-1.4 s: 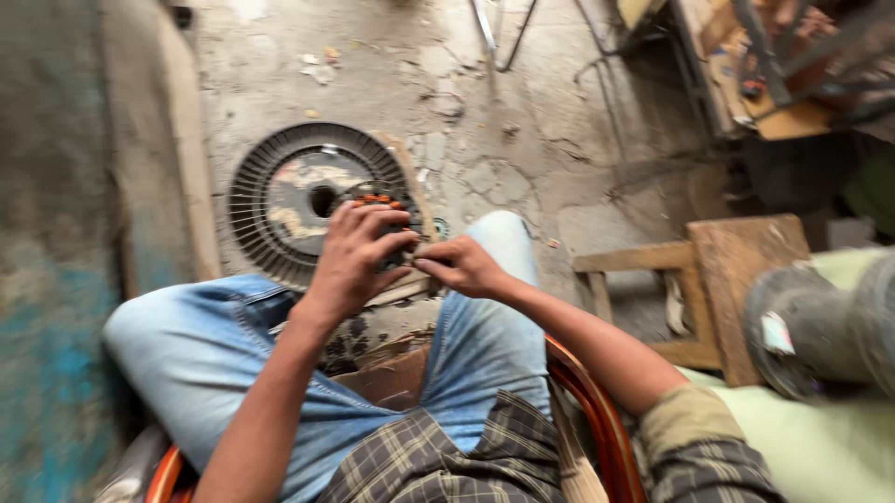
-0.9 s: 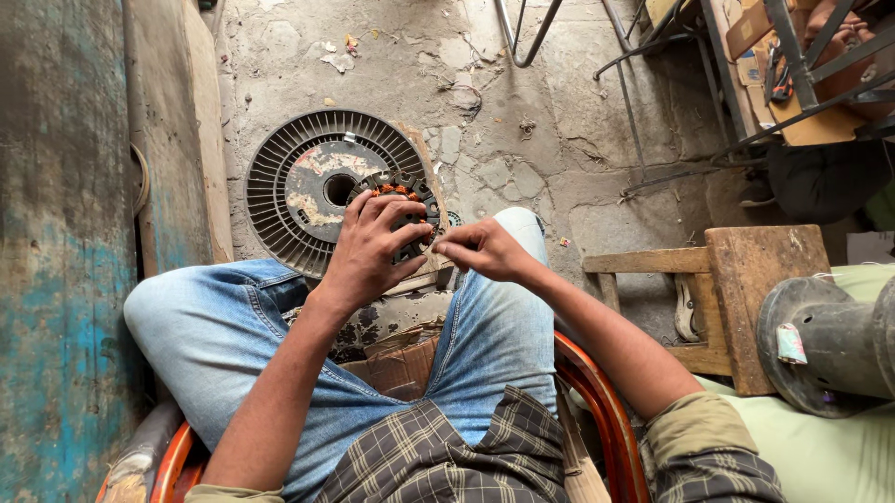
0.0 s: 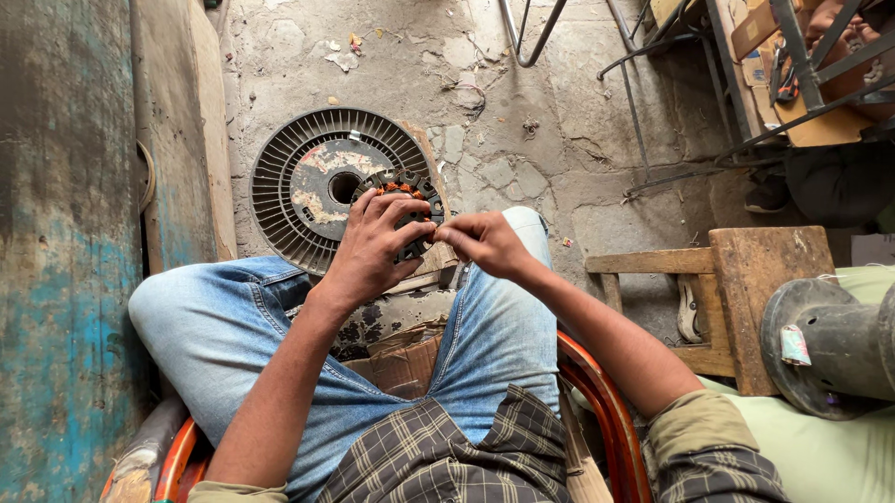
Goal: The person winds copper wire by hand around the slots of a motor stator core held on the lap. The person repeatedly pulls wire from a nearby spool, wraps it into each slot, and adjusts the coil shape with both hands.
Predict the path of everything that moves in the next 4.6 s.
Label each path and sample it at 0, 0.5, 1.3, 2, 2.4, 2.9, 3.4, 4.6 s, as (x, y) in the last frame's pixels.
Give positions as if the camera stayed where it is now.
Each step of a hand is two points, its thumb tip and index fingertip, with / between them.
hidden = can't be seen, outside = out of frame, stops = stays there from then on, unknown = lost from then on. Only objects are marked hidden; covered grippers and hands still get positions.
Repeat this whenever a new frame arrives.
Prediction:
right hand: (442, 237)/(437, 241) (440, 217)/(437, 216) (443, 234)/(445, 231) (443, 236)/(439, 226) (437, 262)/(436, 260) (441, 242)/(439, 240) (441, 218)/(453, 213) (443, 258)/(435, 252)

